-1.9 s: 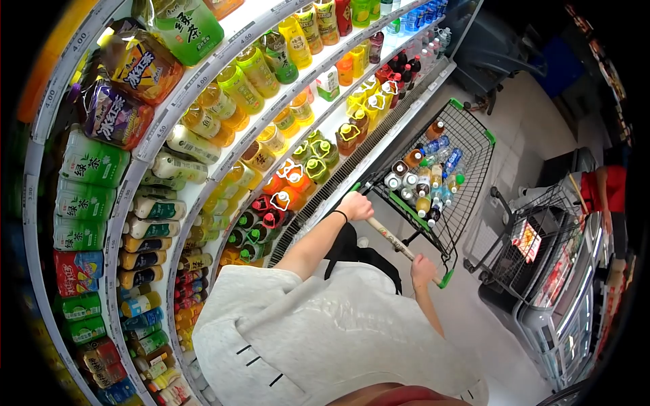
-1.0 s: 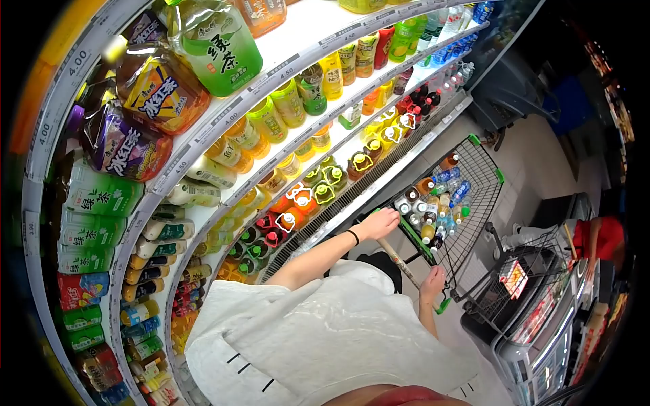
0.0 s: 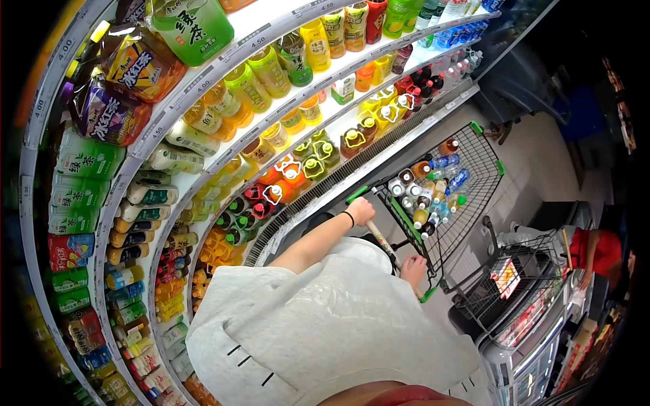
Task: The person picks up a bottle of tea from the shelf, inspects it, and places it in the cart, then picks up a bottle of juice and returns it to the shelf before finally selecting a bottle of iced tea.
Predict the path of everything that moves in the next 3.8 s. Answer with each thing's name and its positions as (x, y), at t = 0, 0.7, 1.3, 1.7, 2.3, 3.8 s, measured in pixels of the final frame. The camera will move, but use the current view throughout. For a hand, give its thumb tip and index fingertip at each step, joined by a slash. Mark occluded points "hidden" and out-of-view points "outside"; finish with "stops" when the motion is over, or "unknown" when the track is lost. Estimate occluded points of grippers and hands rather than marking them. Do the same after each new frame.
shopping cart with green trim: (443, 198) (445, 197) (445, 196) (445, 195) (446, 192) (451, 184)
left hand: (362, 221)/(362, 218) (363, 222)/(360, 218) (363, 222)/(361, 218) (363, 222)/(361, 218) (372, 229)/(372, 221) (427, 183)/(428, 162)
right hand: (410, 257)/(414, 256) (405, 262)/(404, 271) (406, 262)/(405, 270) (406, 262)/(404, 271) (414, 261)/(409, 267) (431, 170)/(432, 167)

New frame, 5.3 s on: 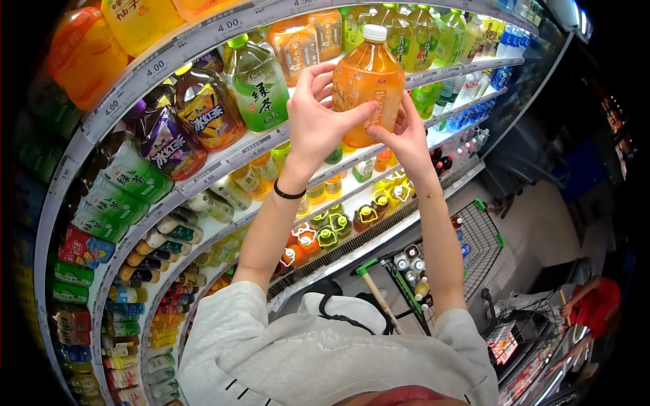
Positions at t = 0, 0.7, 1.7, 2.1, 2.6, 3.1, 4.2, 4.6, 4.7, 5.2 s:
large orange tea bottle with white cap: (368, 89) (342, 57) (306, 58) (300, 61) stops
large orange tea bottle with white cap: (456, 222) (456, 222) (456, 222) (456, 222) (456, 222) (457, 221) (458, 232) (462, 224) (460, 219) (460, 208)
left hand: (375, 105)/(340, 68) (343, 60)/(309, 40) (361, 75)/(318, 42) (414, 176)/(417, 167) (436, 251)/(439, 249) (441, 236)/(441, 236) (454, 241)/(456, 223) (457, 234)/(457, 217) (457, 228)/(453, 212) (456, 218)/(449, 200)
right hand: (367, 128)/(386, 85) (339, 84)/(352, 52) (331, 85)/(338, 51) (404, 169)/(412, 157) (448, 253)/(452, 251) (459, 223)/(463, 216) (472, 225)/(475, 226) (482, 209)/(489, 205) (480, 213)/(489, 206) (455, 223)/(471, 213)

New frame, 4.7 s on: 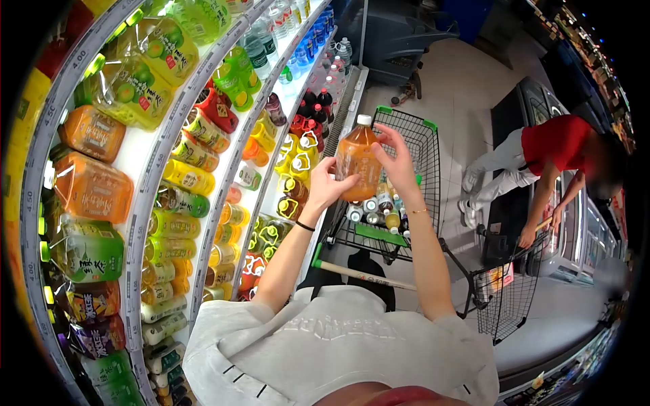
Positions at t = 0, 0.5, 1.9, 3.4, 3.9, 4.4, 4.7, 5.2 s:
large orange tea bottle with white cap: (359, 162) (342, 163) (110, 124) (109, 139) stops
left hand: (357, 179)/(344, 163) (338, 185)/(320, 168) (115, 182)/(91, 176) (252, 228)/(252, 220) (345, 277)/(339, 267) (336, 273)/(333, 270) stops
right hand: (368, 151)/(374, 131) (340, 193)/(356, 159) (106, 183)/(126, 108) (253, 208)/(249, 181) (396, 275)/(400, 276) (400, 275)/(402, 284) stops

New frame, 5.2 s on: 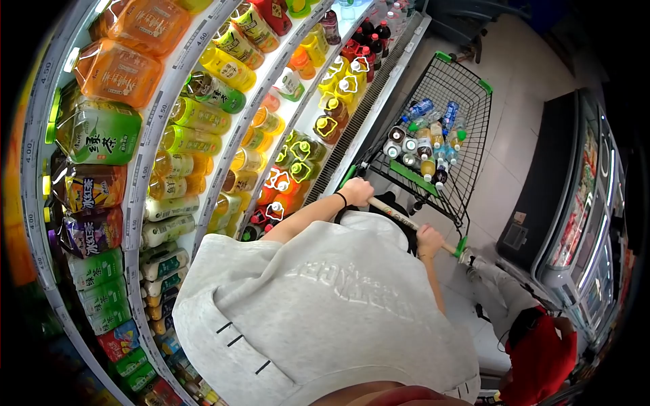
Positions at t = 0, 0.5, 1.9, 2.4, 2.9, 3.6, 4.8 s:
yellow-green iced tea bottle with green cap: (255, 27) (255, 27) (255, 27) (255, 27) (255, 27) (255, 27) (276, 25)
left hand: (364, 202)/(361, 198) (364, 202)/(361, 199) (365, 202)/(363, 198) (366, 199)/(363, 196) (370, 191)/(369, 185) (276, 67)/(294, 59) (263, 41)/(283, 24)
right hand: (427, 224)/(427, 234) (426, 223)/(426, 233) (425, 225)/(425, 231) (427, 223)/(427, 230) (433, 211)/(432, 218) (279, 40)/(277, 25) (261, 14)/(273, 5)

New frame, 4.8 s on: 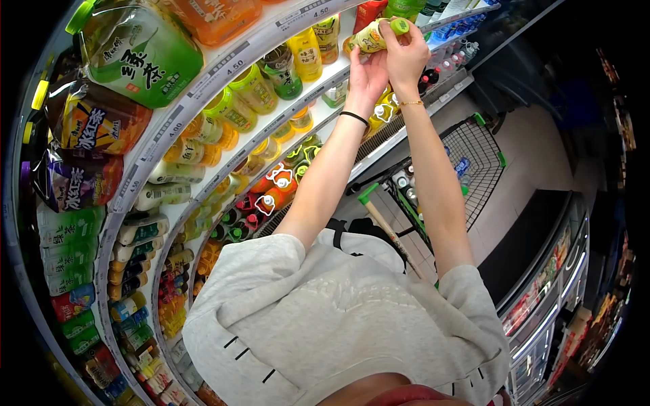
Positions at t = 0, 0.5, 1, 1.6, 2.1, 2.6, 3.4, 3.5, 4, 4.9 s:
yellow-green iced tea bottle with green cap: (376, 37) (449, 129) (488, 216) (485, 218) (483, 228) (491, 254) (482, 236) (480, 234) (475, 241) (480, 245)
left hand: (354, 44)/(380, 38) (409, 121)/(436, 134) (452, 235)/(468, 230) (461, 260)/(465, 223) (455, 264)/(467, 250) (454, 303)/(475, 265) (441, 284)/(454, 242) (445, 286)/(456, 243) (447, 295)/(454, 256) (446, 281)/(463, 272)
right hand: (383, 24)/(394, 21) (498, 108)/(496, 97) (545, 203)/(536, 188) (541, 212)/(532, 182) (535, 216)/(524, 196) (544, 240)/(533, 213) (539, 232)/(530, 201) (539, 231)/(528, 199) (537, 237)/(521, 206) (517, 239)/(516, 212)

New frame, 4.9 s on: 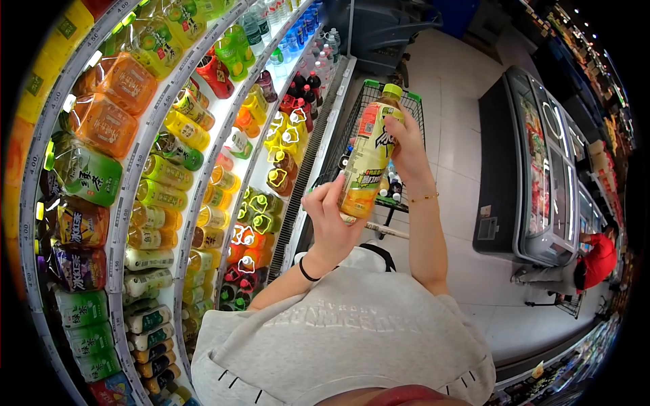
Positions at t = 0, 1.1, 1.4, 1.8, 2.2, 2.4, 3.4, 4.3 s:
yellow-green iced tea bottle with green cap: (371, 154) (363, 151) (373, 150) (386, 148) (396, 145) (395, 143) (383, 133) (367, 132)
left hand: (365, 205)/(342, 178) (372, 203)/(343, 177) (369, 204)/(350, 178) (379, 201)/(351, 163) (388, 217)/(372, 165) (386, 214)/(372, 163) (372, 198)/(363, 157) (363, 191)/(354, 179)
right hand: (382, 117)/(373, 105) (394, 116)/(371, 102) (407, 120)/(380, 104) (420, 125)/(393, 107) (435, 123)/(396, 95) (438, 123)/(395, 95) (390, 136)/(385, 98) (382, 119)/(370, 104)

